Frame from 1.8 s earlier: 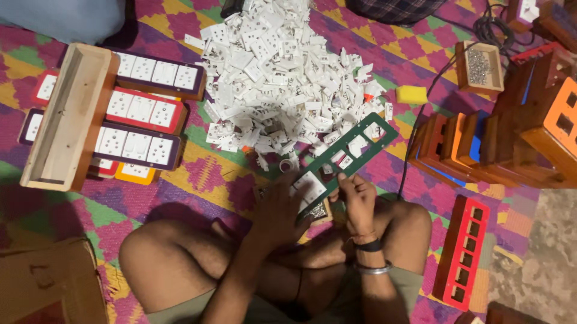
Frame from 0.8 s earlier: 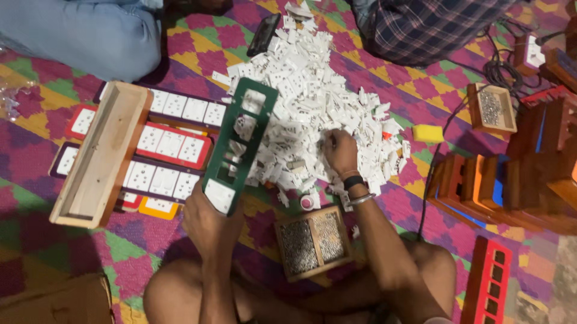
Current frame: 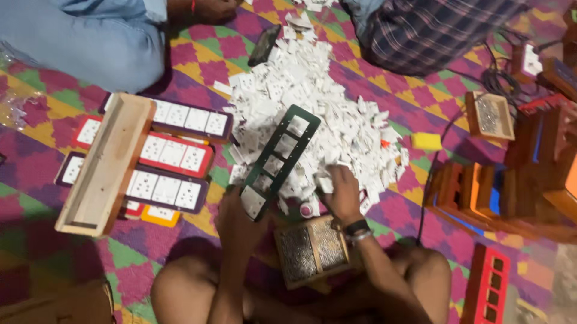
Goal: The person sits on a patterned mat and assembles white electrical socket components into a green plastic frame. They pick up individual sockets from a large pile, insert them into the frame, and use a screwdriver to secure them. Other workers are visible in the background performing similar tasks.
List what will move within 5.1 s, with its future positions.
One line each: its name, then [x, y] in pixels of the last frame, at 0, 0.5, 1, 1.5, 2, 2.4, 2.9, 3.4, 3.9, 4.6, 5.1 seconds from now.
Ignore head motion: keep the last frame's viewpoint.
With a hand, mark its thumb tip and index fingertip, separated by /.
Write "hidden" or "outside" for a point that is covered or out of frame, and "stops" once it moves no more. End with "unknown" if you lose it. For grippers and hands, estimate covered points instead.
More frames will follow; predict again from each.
green plastic switchboard frame: [278, 164] [312, 210] [336, 226] [334, 224] [344, 234] [335, 234] [324, 217] [326, 223] [327, 232] [330, 235] [331, 230]
white electrical socket: [325, 184] [374, 226] [373, 249] [347, 244] [340, 252] [324, 237] [310, 226] [314, 229] [320, 235] stops
left hand: [268, 211]/[241, 183] [295, 243]/[274, 214] [310, 264]/[296, 227] [313, 259]/[297, 225] [314, 270]/[311, 228] [309, 254]/[298, 220] [303, 246]/[283, 219] [304, 252]/[286, 221] [306, 257]/[295, 223] stops
right hand: [325, 187]/[328, 167] [382, 218]/[372, 211] [364, 258]/[373, 236] [353, 260]/[356, 236] [342, 246]/[327, 240] [331, 248]/[332, 239] [304, 273]/[302, 263] [321, 262]/[322, 269] [334, 251]/[335, 250] [334, 246]/[332, 242] [331, 240]/[345, 240]

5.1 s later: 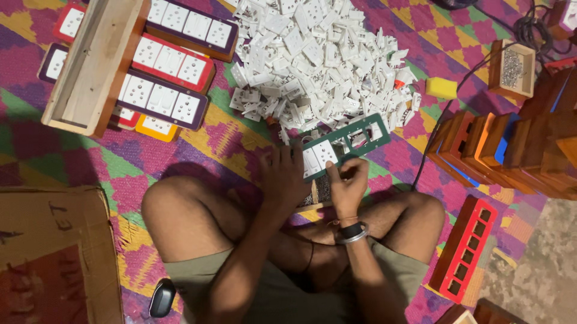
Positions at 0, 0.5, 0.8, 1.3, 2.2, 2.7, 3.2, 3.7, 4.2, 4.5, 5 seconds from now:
green plastic switchboard frame: [331, 150] [315, 135] [317, 139] [326, 157] [333, 150] [355, 163] [323, 140] [323, 135] [329, 143] [332, 145] [333, 147]
white electrical socket: [324, 154] [304, 141] [308, 144] [322, 158] [325, 153] [341, 170] [331, 157] [321, 145] [327, 150] [330, 153] [332, 154]
left hand: [307, 175]/[297, 141] [292, 163]/[274, 133] [296, 170]/[280, 135] [301, 179]/[297, 142] [305, 177]/[294, 140] [322, 202]/[343, 176] [313, 180]/[314, 137] [307, 176]/[306, 143] [312, 173]/[325, 174] [315, 175]/[328, 175] [317, 181]/[319, 147]
right hand: [330, 160]/[344, 161] [296, 191]/[298, 185] [300, 187]/[305, 187] [334, 154]/[331, 150] [348, 140]/[359, 140] [375, 157]/[369, 155] [343, 177]/[342, 172] [327, 186]/[328, 185] [343, 168]/[339, 168] [347, 163]/[341, 166] [346, 164]/[342, 165]

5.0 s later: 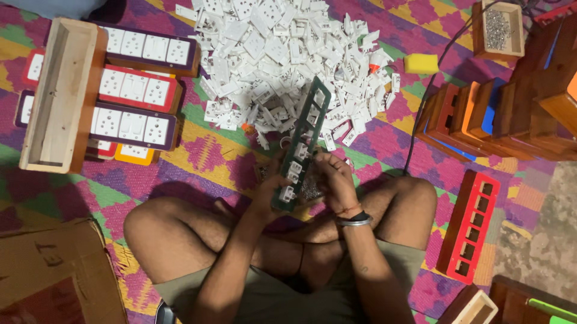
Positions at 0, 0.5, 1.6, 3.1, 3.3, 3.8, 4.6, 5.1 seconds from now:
green plastic switchboard frame: [302, 145] [305, 149] [300, 150] [305, 152] [305, 153] [306, 152] [281, 140] [291, 147]
white electrical socket: [302, 152] [304, 155] [299, 154] [304, 158] [304, 158] [305, 157] [282, 145] [292, 150]
left hand: [289, 181]/[289, 147] [289, 183]/[292, 148] [281, 182]/[289, 158] [286, 186]/[293, 153] [284, 186]/[292, 160] [280, 182]/[300, 174] [268, 169]/[286, 162] [279, 180]/[281, 154]
right hand: [320, 159]/[316, 161] [318, 159]/[313, 159] [313, 162]/[313, 156] [317, 166]/[316, 159] [317, 167]/[316, 161] [309, 175]/[321, 154] [311, 184]/[307, 170] [304, 184]/[305, 184]

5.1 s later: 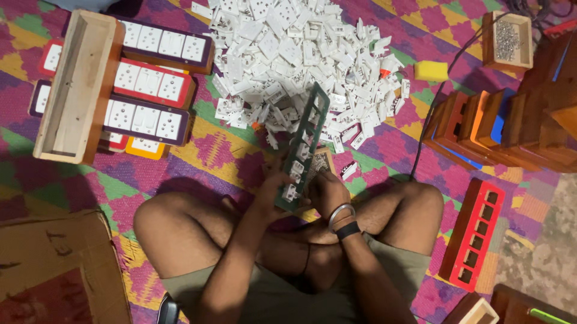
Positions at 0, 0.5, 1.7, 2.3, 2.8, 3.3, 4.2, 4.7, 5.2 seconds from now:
green plastic switchboard frame: [304, 148] [325, 164] [326, 170] [284, 129] [279, 138] [302, 161] [292, 152] [291, 156] [296, 158]
white electrical socket: [304, 151] [323, 170] [324, 177] [269, 147] [270, 145] [293, 163] [282, 158] [283, 159] [288, 161]
white electrical socket: hidden hidden hidden hidden [334, 142] [316, 168] [297, 149] [300, 151] [305, 154]
left hand: [291, 180]/[293, 154] [309, 197]/[320, 162] [311, 203]/[322, 169] [277, 168]/[247, 129] [268, 163]/[251, 128] [278, 182]/[283, 146] [277, 173]/[264, 141] [276, 178]/[268, 142] [277, 183]/[275, 145]
right hand: [313, 185]/[314, 185] [329, 169]/[328, 165] [329, 168]/[338, 164] [325, 144]/[323, 142] [339, 150]/[341, 142] [335, 167]/[320, 164] [290, 190]/[287, 181] [313, 176]/[310, 172] [320, 167]/[317, 163]

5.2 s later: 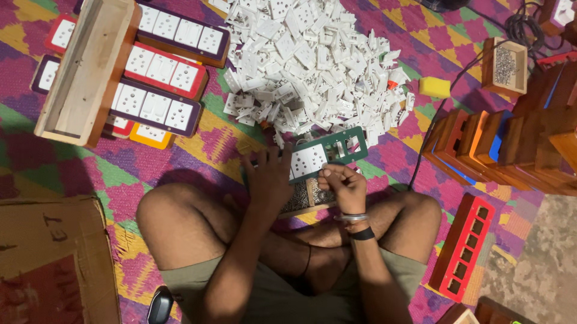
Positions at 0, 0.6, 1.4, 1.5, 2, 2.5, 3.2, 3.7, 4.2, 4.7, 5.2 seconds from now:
green plastic switchboard frame: [307, 160] [310, 160] [301, 156] [305, 160] [309, 167] [308, 167] [330, 171] [303, 153] [302, 158] [317, 171] [316, 170]
white electrical socket: [298, 163] [303, 164] [294, 159] [298, 162] [305, 168] [305, 168] [318, 176] [300, 162] [302, 165] [315, 176] [315, 176]
white electrical socket: [316, 157] [320, 156] [310, 151] [315, 156] [321, 164] [319, 164] [335, 166] [307, 145] [310, 147] [326, 159] [325, 159]
left hand: [285, 183]/[287, 146] [289, 187]/[288, 147] [282, 179]/[279, 142] [285, 184]/[286, 146] [288, 186]/[295, 149] [288, 186]/[293, 149] [309, 198]/[310, 155] [302, 180]/[298, 140] [304, 167]/[322, 161] [310, 183]/[315, 153] [309, 181]/[316, 152]
right hand: [328, 171]/[325, 167] [327, 165]/[339, 164] [312, 179]/[313, 177] [325, 170]/[324, 167] [326, 153]/[327, 149] [323, 154]/[323, 153] [361, 159]/[357, 163] [331, 186]/[330, 181] [320, 192]/[323, 188] [336, 165]/[332, 165] [334, 166]/[334, 166]

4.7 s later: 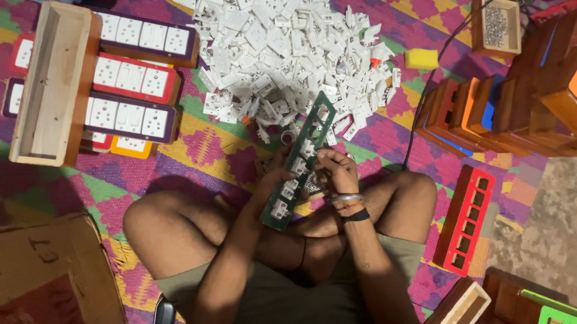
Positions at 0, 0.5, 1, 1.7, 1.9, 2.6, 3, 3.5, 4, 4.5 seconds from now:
green plastic switchboard frame: [299, 161] [299, 161] [296, 162] [296, 165] [296, 164] [297, 165] [291, 162] [283, 157] [286, 157] [304, 174]
white electrical socket: [298, 167] [299, 166] [297, 166] [297, 169] [297, 168] [298, 170] [292, 164] [285, 159] [287, 161] [304, 175]
white electrical socket: [307, 148] [307, 148] [303, 148] [305, 150] [305, 150] [307, 151] [299, 145] [291, 141] [293, 143] [314, 161]
left hand: [293, 174]/[297, 143] [292, 173]/[298, 141] [285, 172]/[290, 144] [286, 174]/[293, 148] [286, 174]/[294, 149] [285, 174]/[301, 164] [278, 168]/[298, 164] [274, 161]/[292, 161] [283, 167]/[299, 169] [302, 187]/[307, 156]
right hand: [321, 153]/[317, 153] [319, 154]/[319, 154] [315, 157]/[317, 151] [318, 159]/[319, 154] [316, 159]/[318, 154] [314, 161]/[323, 154] [311, 170]/[312, 146] [320, 166]/[312, 154] [307, 185]/[306, 182] [324, 161]/[325, 159]

